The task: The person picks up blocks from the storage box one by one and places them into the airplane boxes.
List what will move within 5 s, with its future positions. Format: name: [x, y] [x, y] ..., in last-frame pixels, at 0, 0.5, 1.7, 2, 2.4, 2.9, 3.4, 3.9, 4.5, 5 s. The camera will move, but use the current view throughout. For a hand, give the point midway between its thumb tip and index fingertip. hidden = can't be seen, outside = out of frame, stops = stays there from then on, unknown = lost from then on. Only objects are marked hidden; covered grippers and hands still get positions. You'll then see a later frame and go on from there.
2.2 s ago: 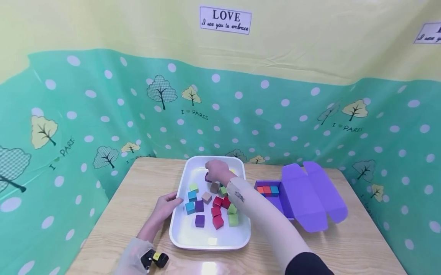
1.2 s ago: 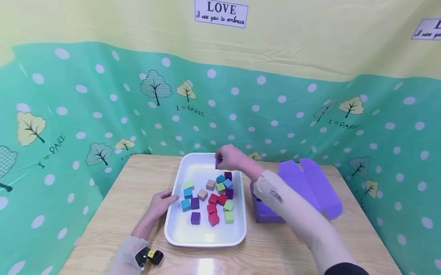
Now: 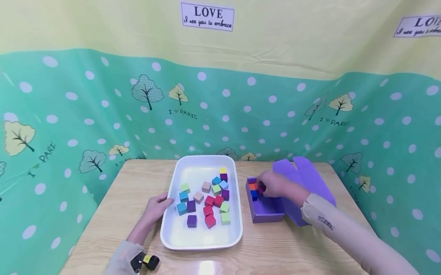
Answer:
light green block: [185, 188] [185, 188] [185, 188] [185, 188] [185, 188] [185, 188] [183, 186] [227, 175] [269, 186] [269, 189]
right hand: [261, 193] [260, 195] [262, 198] [255, 196] [201, 192] [178, 186] [179, 188] [223, 178] [267, 188] [267, 191]

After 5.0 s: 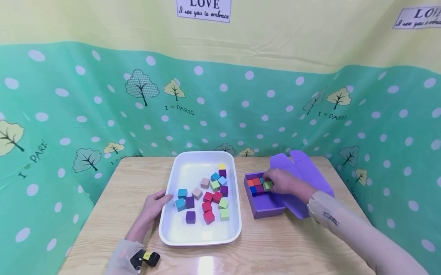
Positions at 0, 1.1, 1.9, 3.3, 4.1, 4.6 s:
tan wooden block: [205, 183] [205, 183] [205, 183] [201, 179] [254, 178] [257, 191]
right hand: [266, 187] [269, 189] [223, 178] [197, 180] [252, 180] [256, 190]

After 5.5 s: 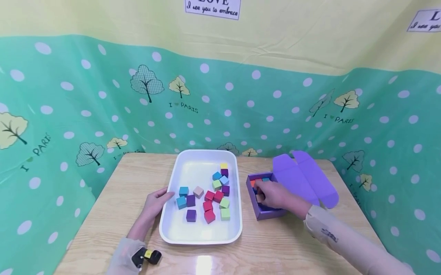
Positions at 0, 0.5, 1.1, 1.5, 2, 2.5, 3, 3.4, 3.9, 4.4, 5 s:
teal block: [216, 176] [216, 176] [216, 176] [216, 176] [216, 176] [215, 173] [213, 169] [232, 171] [260, 183] [263, 188] [261, 191]
right hand: [256, 197] [262, 202] [259, 199] [232, 180] [211, 174] [213, 176] [213, 171] [229, 173] [258, 184] [260, 190] [261, 194]

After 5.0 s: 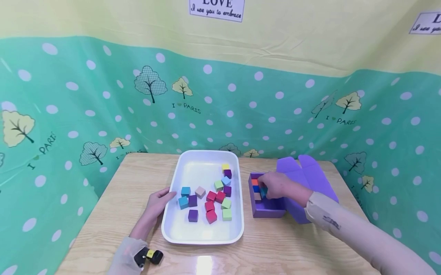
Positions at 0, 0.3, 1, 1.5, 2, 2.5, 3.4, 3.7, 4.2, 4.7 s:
tan wooden block: [201, 192] [201, 192] [201, 192] [201, 192] [201, 192] [202, 189] [206, 184] [229, 182] [267, 181] [271, 189]
right hand: [263, 194] [263, 195] [262, 197] [267, 198] [249, 190] [192, 194] [200, 184] [224, 184] [265, 183] [270, 192]

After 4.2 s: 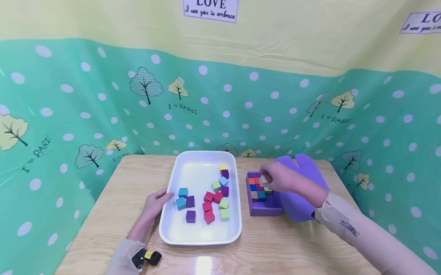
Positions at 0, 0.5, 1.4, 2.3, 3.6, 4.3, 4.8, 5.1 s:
tan wooden block: [264, 180] [268, 188] [269, 191] [268, 194] stops
teal block: [183, 192] [183, 192] [183, 192] [183, 192] [183, 192] [184, 190] [185, 187] [200, 188]
right hand: [261, 183] [267, 191] [268, 194] [268, 195] [189, 189] [176, 194] [182, 191] [194, 192]

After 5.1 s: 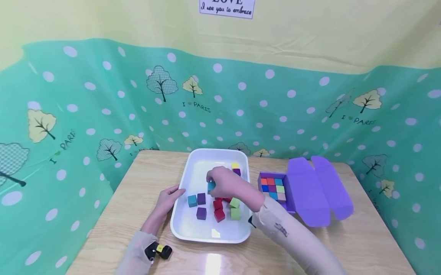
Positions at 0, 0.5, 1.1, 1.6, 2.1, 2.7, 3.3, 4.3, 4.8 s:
teal block: [212, 186] [247, 187] [268, 195] [269, 198] [269, 200] [267, 202] [267, 204] stops
right hand: [206, 190] [243, 189] [267, 197] [267, 200] [267, 202] [265, 204] [265, 206] [236, 192] [193, 200]

